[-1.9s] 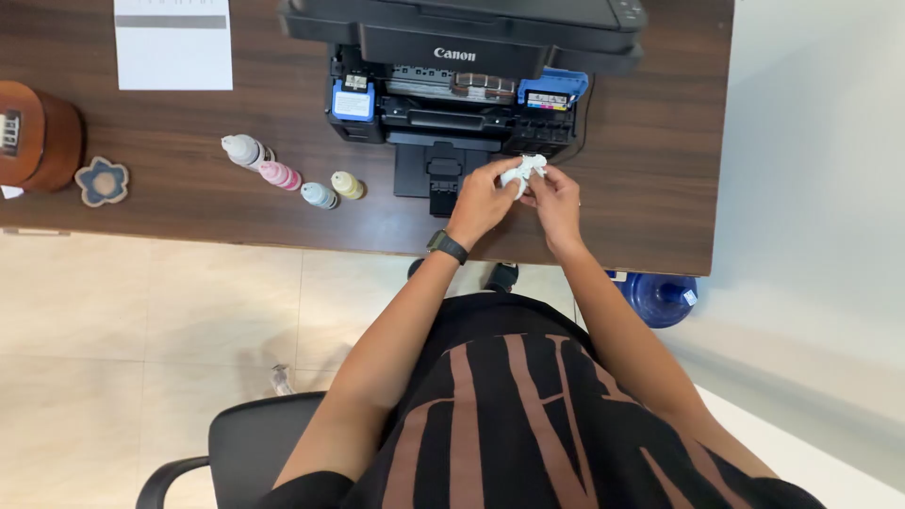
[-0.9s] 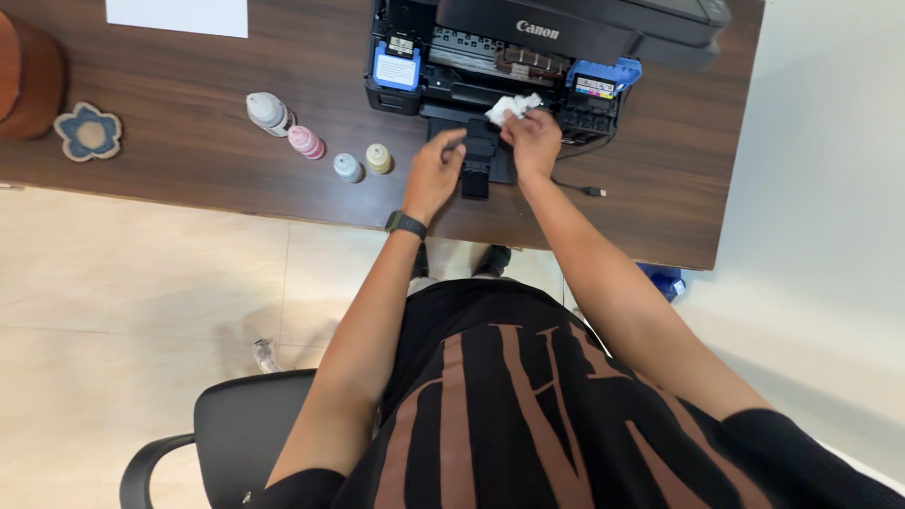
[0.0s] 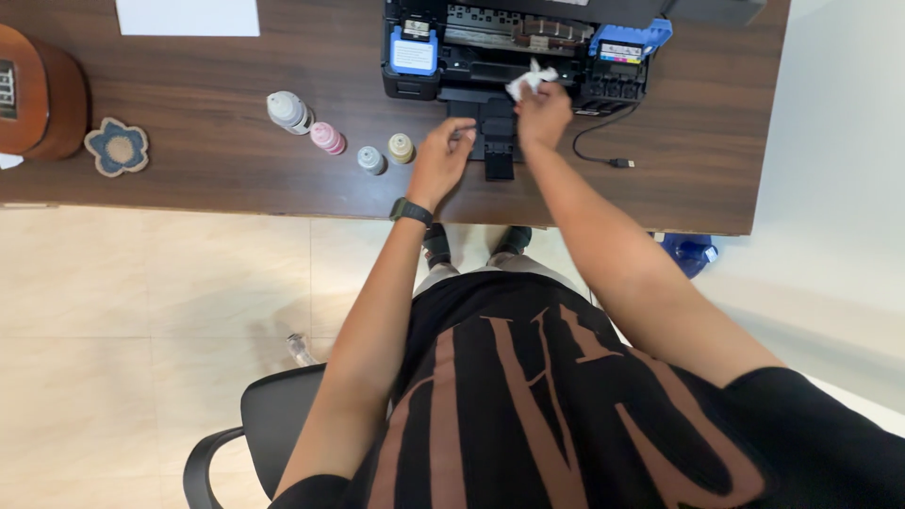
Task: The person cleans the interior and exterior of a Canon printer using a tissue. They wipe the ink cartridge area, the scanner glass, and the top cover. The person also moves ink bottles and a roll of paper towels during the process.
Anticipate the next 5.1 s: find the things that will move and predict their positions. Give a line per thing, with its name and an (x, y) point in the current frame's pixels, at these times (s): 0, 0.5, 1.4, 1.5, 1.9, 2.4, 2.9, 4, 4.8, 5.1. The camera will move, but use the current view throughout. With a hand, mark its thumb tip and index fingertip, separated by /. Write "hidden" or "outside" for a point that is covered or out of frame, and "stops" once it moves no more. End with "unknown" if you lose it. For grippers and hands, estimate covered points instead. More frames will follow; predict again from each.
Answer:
crumpled white tissue: (532, 79) (533, 79) (459, 94) (493, 111) (650, 83) (629, 95) (627, 96) (607, 137) (605, 88) (602, 89)
left hand: (471, 135)/(471, 124) (463, 144)/(464, 136) (458, 141)/(455, 130) (466, 138)/(466, 128) (552, 137)/(551, 129) (591, 123)/(589, 116) (598, 120)/(595, 111) (596, 146)/(592, 139) (563, 140)/(557, 130) (562, 132)/(558, 123)
right hand: (526, 83)/(532, 89) (522, 87)/(532, 91) (462, 107)/(473, 98) (496, 124)/(505, 110) (653, 90)/(656, 77) (649, 102)/(641, 95) (650, 97)/(637, 93) (608, 151)/(594, 145) (632, 97)/(614, 89) (623, 96)/(612, 90)

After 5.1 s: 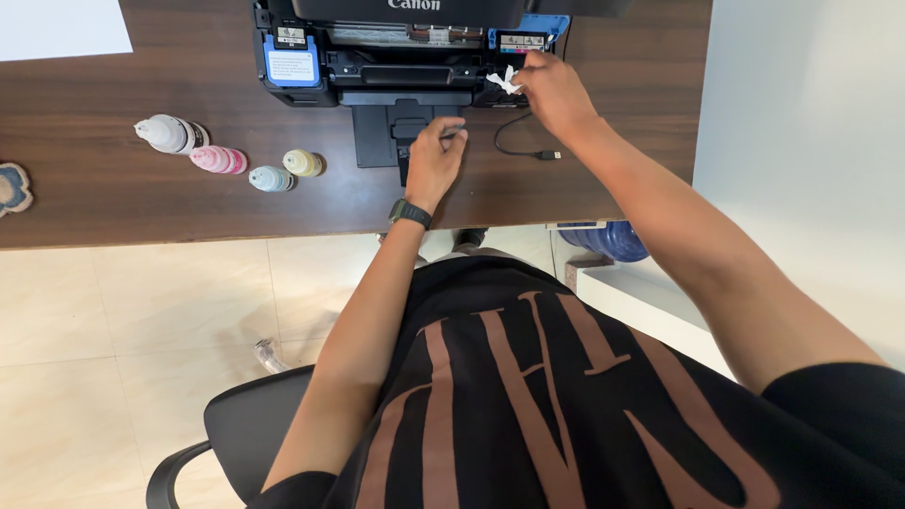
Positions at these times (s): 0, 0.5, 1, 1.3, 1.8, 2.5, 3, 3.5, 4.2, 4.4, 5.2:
crumpled white tissue: (503, 81) (480, 92) (487, 61) (481, 80) (496, 90) (470, 149) (467, 143) (487, 114) (367, 91) (342, 96) (270, 95)
narrow blue ink tank cover: (291, 65) (291, 65) (291, 65) (291, 65) (291, 65) (291, 65) (291, 65) (291, 65) (291, 65) (293, 65) (292, 23)
left hand: (462, 132)/(460, 122) (450, 135)/(450, 123) (443, 132)/(443, 122) (441, 134)/(441, 125) (428, 124)/(434, 114) (464, 156)/(461, 136) (472, 157)/(469, 139) (484, 154)/(474, 110) (297, 117)/(288, 100) (273, 95)/(272, 70) (258, 15)/(247, 19)
right hand: (527, 86)/(514, 81) (512, 97)/(489, 89) (503, 77)/(502, 66) (508, 99)/(497, 89) (508, 100)/(492, 88) (479, 172)/(474, 146) (477, 160)/(477, 147) (496, 116)/(491, 112) (374, 102)/(379, 84) (347, 103)/(353, 92) (296, 100)/(280, 88)

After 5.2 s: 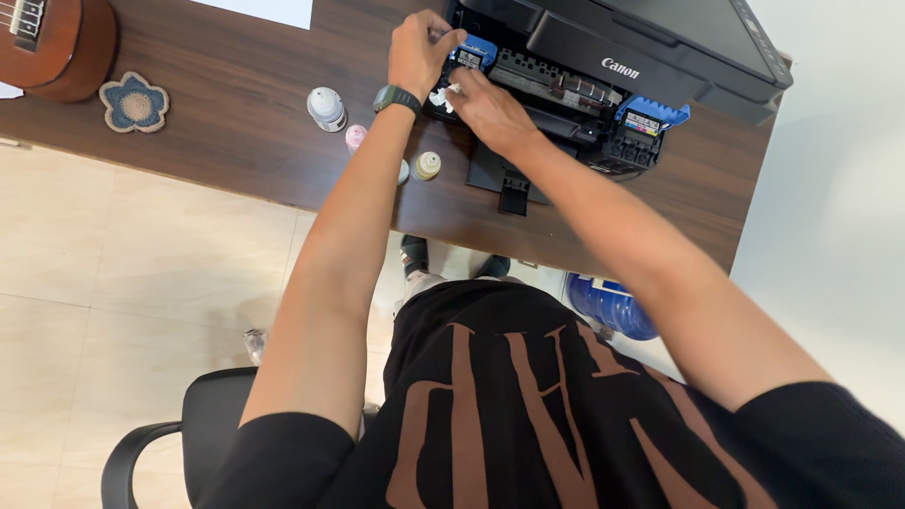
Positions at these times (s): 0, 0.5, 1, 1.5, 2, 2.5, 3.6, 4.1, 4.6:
crumpled white tissue: (443, 98) (445, 98) (686, 150) (697, 157) (710, 166) (748, 132) (680, 129) (666, 135) (666, 130)
narrow blue ink tank cover: (474, 48) (466, 68) (456, 80) stops
wide blue ink tank cover: (655, 110) (655, 110) (655, 110) (637, 138) (622, 139) stops
black Canon printer scanner lid: (636, 35) (636, 35) (636, 35) (636, 35) (636, 35) (645, 21) (634, 27) (633, 10) (639, 6)
left hand: (461, 33)/(446, 34) (452, 58)/(451, 48) (466, 95)/(467, 90) (635, 125)/(637, 109) (596, 124)/(596, 119) (491, 10)/outside (553, 41)/(546, 46) (547, 55)/(542, 62) (548, 44)/(547, 53)
right hand: (462, 109)/(454, 94) (460, 115)/(457, 107) (688, 135)/(687, 150) (675, 150)/(678, 145) (693, 151)/(709, 140) (762, 112)/(778, 89) (709, 102)/(685, 107) (685, 109)/(665, 106) (687, 104)/(671, 103)

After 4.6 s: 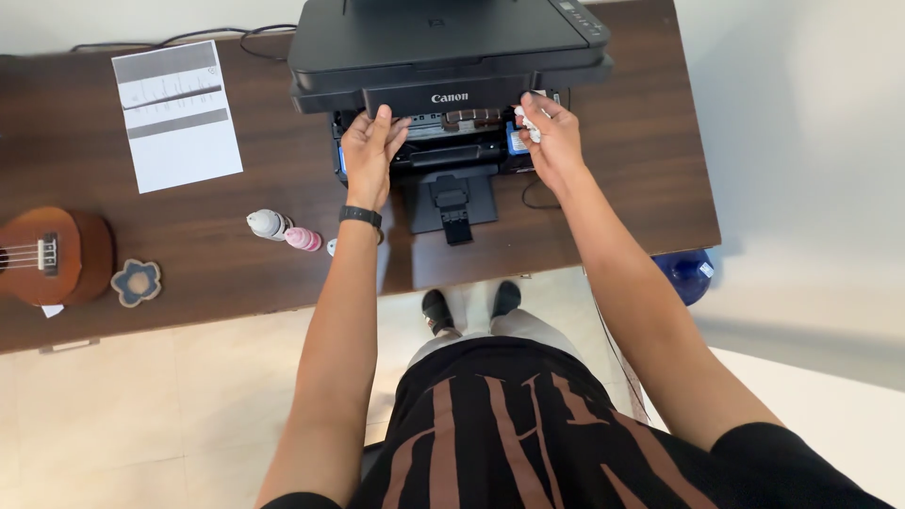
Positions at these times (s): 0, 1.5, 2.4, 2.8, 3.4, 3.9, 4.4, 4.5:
crumpled white tissue: (527, 123) (495, 210) (525, 185) (521, 184) (527, 187) (514, 190) (478, 187) (463, 185)
left hand: (383, 109)/(393, 113) (424, 220)/(400, 208) (525, 185)/(523, 180) (527, 184)/(521, 175) (522, 190)/(524, 172) (515, 188)/(505, 185) (469, 196)/(467, 181) (454, 199)/(449, 184)
right hand: (527, 96)/(522, 100) (491, 211)/(494, 204) (535, 186)/(526, 185) (538, 185)/(524, 187) (531, 187)/(522, 187) (522, 193)/(517, 194) (484, 186)/(477, 181) (471, 187)/(466, 181)

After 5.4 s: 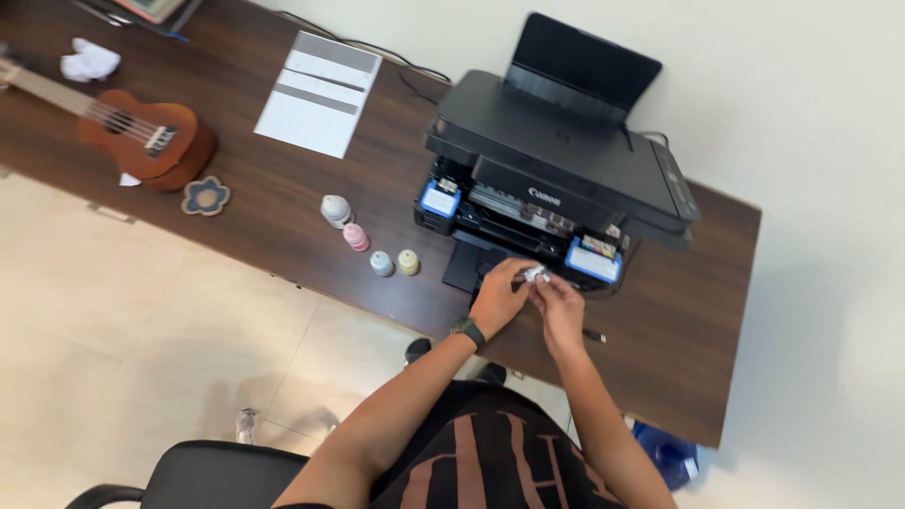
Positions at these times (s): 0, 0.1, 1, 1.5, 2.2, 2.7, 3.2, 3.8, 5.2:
crumpled white tissue: (536, 274) (545, 276) (512, 282) (495, 292) (534, 310) (563, 309) (582, 300) (589, 300) (589, 300)
light blue ink bottle: (382, 263) (382, 263) (382, 263) (382, 263) (382, 263) (382, 263) (382, 263) (382, 263) (400, 243)
left hand: (528, 279)/(533, 263) (539, 283)/(541, 268) (507, 289)/(515, 275) (489, 292)/(492, 277) (532, 312)/(538, 303) (555, 312)/(563, 301) (513, 301)/(512, 285) (385, 277)/(365, 263) (374, 246)/(352, 231)
right hand: (541, 277)/(536, 271) (548, 283)/(546, 274) (527, 285)/(518, 285) (506, 292)/(501, 287) (548, 312)/(535, 311) (565, 313)/(556, 308) (587, 295)/(602, 300) (416, 280)/(426, 245) (386, 255)/(395, 246)

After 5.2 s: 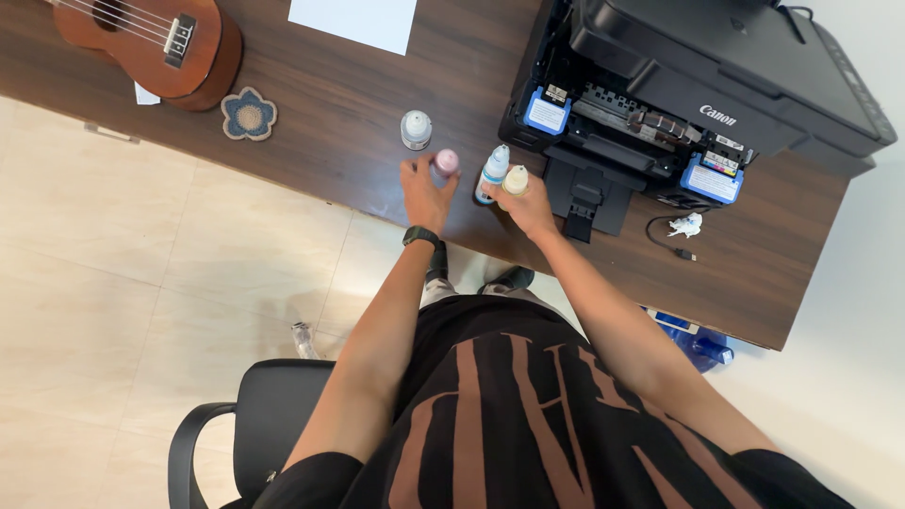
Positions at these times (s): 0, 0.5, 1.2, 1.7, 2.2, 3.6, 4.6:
large ink bottle with grey-white cap: (416, 130) (416, 130) (428, 148) (256, 261) outside outside outside
pink ink bottle: (445, 164) (394, 158) (409, 174) (269, 296) outside outside outside
light blue ink bottle: (493, 173) (449, 130) (460, 154) (310, 235) outside outside outside
yellow ink bottle: (515, 182) (472, 133) (487, 155) (341, 223) outside outside outside
left hand: (460, 176)/(434, 158) (412, 163)/(395, 143) (438, 179)/(412, 141) (295, 275)/(234, 260) outside outside outside
right hand: (486, 190)/(490, 177) (446, 143)/(449, 133) (459, 172)/(460, 153) (315, 261)/(304, 237) outside outside outside

